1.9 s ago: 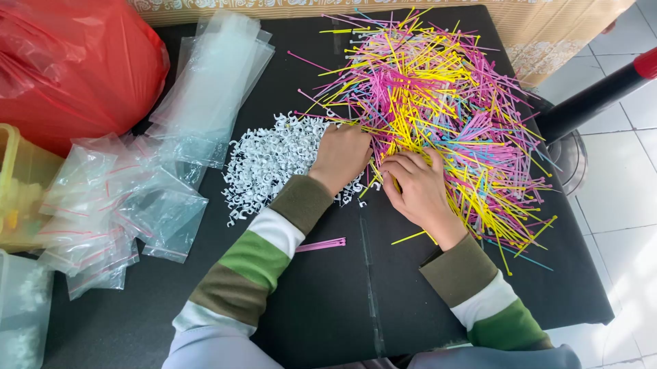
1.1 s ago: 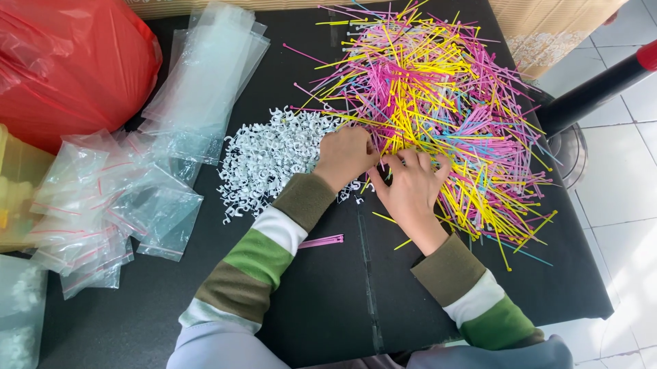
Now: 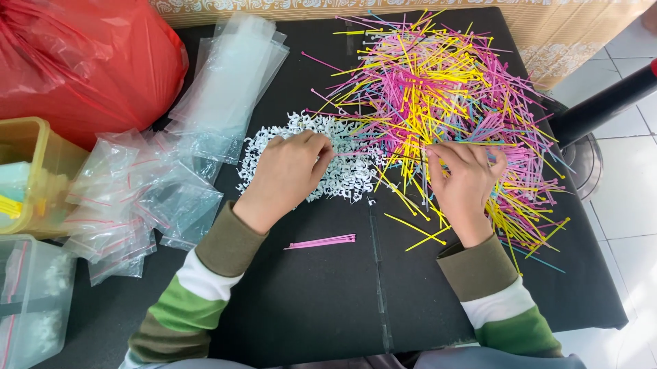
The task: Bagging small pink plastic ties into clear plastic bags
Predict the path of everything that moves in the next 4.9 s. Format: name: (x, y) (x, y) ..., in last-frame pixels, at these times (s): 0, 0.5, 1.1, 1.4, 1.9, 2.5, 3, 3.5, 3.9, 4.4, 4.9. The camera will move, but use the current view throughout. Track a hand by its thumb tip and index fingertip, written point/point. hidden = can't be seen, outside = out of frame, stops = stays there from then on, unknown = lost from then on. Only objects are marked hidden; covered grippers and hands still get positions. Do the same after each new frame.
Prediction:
pink plastic tie: (351, 153) (326, 223) hidden hidden hidden hidden hidden hidden hidden hidden hidden
pink plastic tie: (402, 157) (366, 186) hidden hidden hidden hidden hidden hidden hidden hidden hidden
pair of pink plastic ties: hidden hidden hidden hidden hidden hidden (373, 122) (366, 134) (347, 173) (325, 225) hidden
left hand: (327, 151)/(328, 151) (301, 224)/(300, 223) (314, 251)/(309, 227) (311, 242)/(309, 237) (314, 244)/(311, 236) (364, 129)/(359, 127) (364, 125)/(364, 127) (354, 136)/(362, 131) (315, 181)/(324, 173) (297, 236)/(307, 231) (307, 251)/(303, 226)
right hand: (430, 148)/(431, 148) (398, 177)/(395, 184) (339, 240)/(337, 229) (344, 242)/(339, 234) (342, 243)/(337, 233) (383, 126)/(378, 125) (383, 123)/(381, 118) (379, 135)/(376, 131) (382, 171)/(374, 168) (354, 217)/(346, 216) (342, 237)/(340, 229)

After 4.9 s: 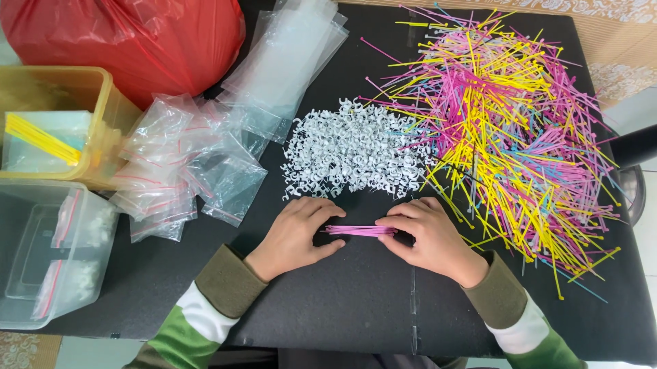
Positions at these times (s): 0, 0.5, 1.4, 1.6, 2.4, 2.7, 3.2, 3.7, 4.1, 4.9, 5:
bundle of pink plastic ties: (359, 231) (359, 235) (377, 233) (377, 233) (377, 233) (377, 233) (377, 233) (377, 233) (377, 233) (355, 230) (360, 230)
pink plastic tie: hidden hidden hidden hidden hidden hidden (432, 136) (406, 169) (382, 196) hidden hidden
left hand: (344, 242)/(343, 216) (343, 236)/(344, 225) (432, 126)/(434, 125) (428, 123)/(435, 120) (428, 119)/(428, 117) (433, 119)/(436, 118) (421, 133)/(420, 131) (393, 170)/(388, 171) (371, 203)/(379, 193) (353, 236)/(354, 215) (353, 242)/(354, 212)
right hand: (381, 234)/(380, 225) (376, 241)/(375, 228) (444, 141)/(455, 137) (446, 138)/(452, 138) (467, 137)/(463, 134) (460, 143)/(453, 139) (434, 142)/(436, 138) (455, 129)/(457, 125) (496, 149)/(497, 158) (371, 236)/(364, 227) (374, 237)/(368, 216)

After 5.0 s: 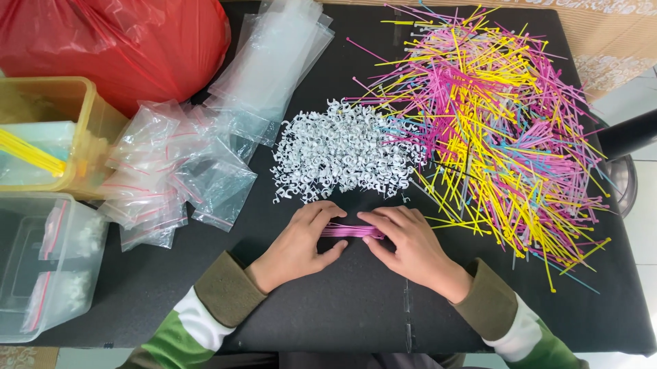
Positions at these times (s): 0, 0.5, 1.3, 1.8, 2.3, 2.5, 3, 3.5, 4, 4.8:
bundle of pink plastic ties: (349, 232) (355, 229) (354, 234) (369, 235) (369, 235) (369, 235) (369, 235) (369, 235) (369, 235) (354, 233)
pink plastic tie: hidden hidden hidden hidden hidden hidden (425, 116) (393, 182) (366, 223) hidden
left hand: (345, 243)/(345, 213) (345, 244)/(350, 219) (345, 239)/(345, 226) (366, 225)/(364, 205) (408, 114)/(403, 114) (402, 115)/(399, 119) (409, 114)/(406, 119) (368, 182)/(365, 185) (335, 232)/(337, 226) (341, 238)/(341, 224)
right hand: (366, 237)/(359, 216) (380, 240)/(368, 215) (371, 240)/(367, 230) (386, 221)/(381, 207) (433, 109)/(429, 96) (428, 112)/(430, 105) (439, 120)/(439, 115) (429, 186)/(419, 184) (393, 217)/(388, 220) (373, 241)/(368, 225)

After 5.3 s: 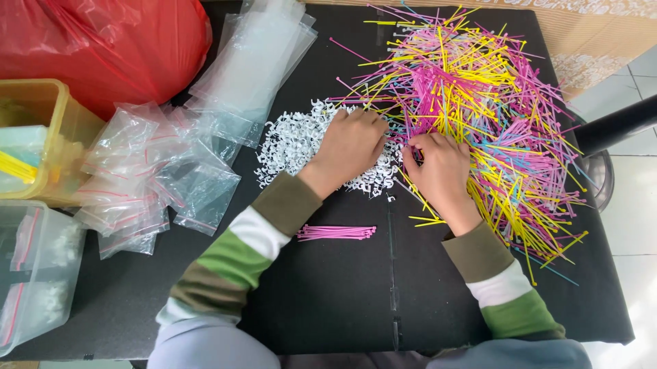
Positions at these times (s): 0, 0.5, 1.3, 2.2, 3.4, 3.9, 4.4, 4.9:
pink plastic tie: hidden hidden hidden hidden hidden hidden (399, 113) (358, 194)
left hand: (383, 139)/(382, 132) (379, 109)/(375, 115) (327, 207)/(331, 207) (317, 243)/(317, 223) (381, 102)/(389, 97) (386, 102)/(392, 105) (387, 108)/(388, 109) (341, 203)/(341, 197)
right hand: (404, 148)/(413, 144) (414, 152)/(418, 148) (385, 198)/(373, 197) (351, 245)/(348, 225) (412, 111)/(406, 107) (405, 117)/(408, 115) (409, 121)/(406, 114) (385, 193)/(377, 189)

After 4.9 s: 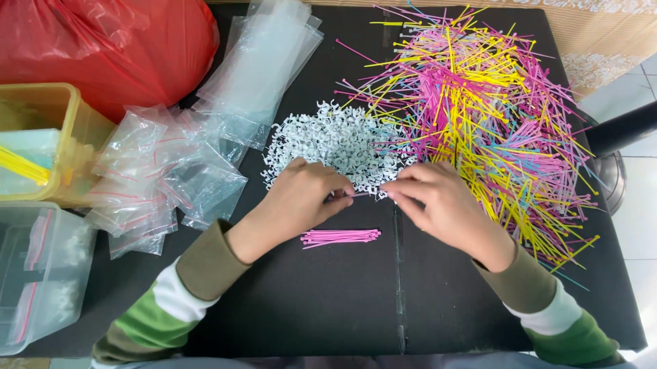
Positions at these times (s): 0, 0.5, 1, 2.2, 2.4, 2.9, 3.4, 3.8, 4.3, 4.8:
long clear plastic bag: hidden hidden hidden (263, 58) (261, 61) (279, 162) (302, 167) (273, 172) (300, 168) (321, 170)
left hand: (348, 202)/(348, 196) (321, 240)/(323, 232) (317, 235)/(316, 211) (235, 108)/(239, 85) (245, 104)/(248, 93) (229, 156)/(245, 158) (217, 139)/(184, 109) (328, 199)/(312, 195) (308, 192)/(298, 176) (318, 212)/(317, 205)
right hand: (393, 193)/(384, 189) (358, 239)/(354, 225) (345, 236)/(344, 215) (268, 99)/(264, 99) (265, 93)/(260, 92) (331, 166)/(332, 152) (378, 155)/(374, 151) (340, 190)/(327, 178) (359, 171)/(358, 178) (338, 206)/(332, 192)

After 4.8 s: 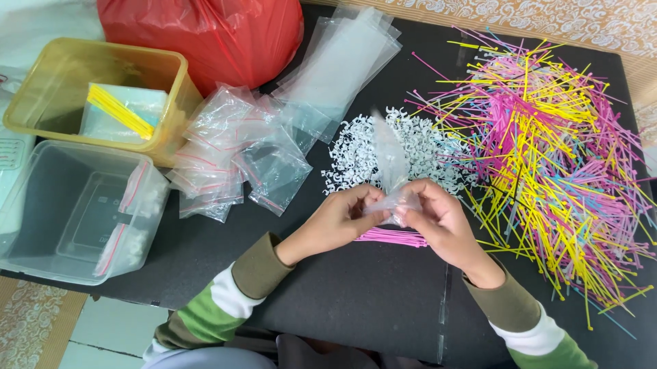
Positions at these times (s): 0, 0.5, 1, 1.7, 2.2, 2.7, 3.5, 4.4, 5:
long clear plastic bag: (390, 176) (396, 203) (383, 193) (370, 184) (379, 189) (373, 178) (372, 209) (345, 204) (333, 188)
left hand: (384, 216)/(383, 209) (370, 216)/(387, 214) (378, 217)/(383, 207) (383, 207)/(378, 199) (341, 163)/(352, 159) (346, 184)/(339, 149) (321, 144)/(362, 168) (346, 163)/(375, 189) (326, 145)/(354, 169)
right hand: (403, 214)/(398, 199) (423, 188)/(422, 212) (405, 191)/(394, 181) (391, 206)/(386, 205) (396, 207)/(398, 201) (403, 198)/(383, 195) (414, 214)/(398, 200) (406, 195)/(402, 183) (400, 234)/(402, 237)

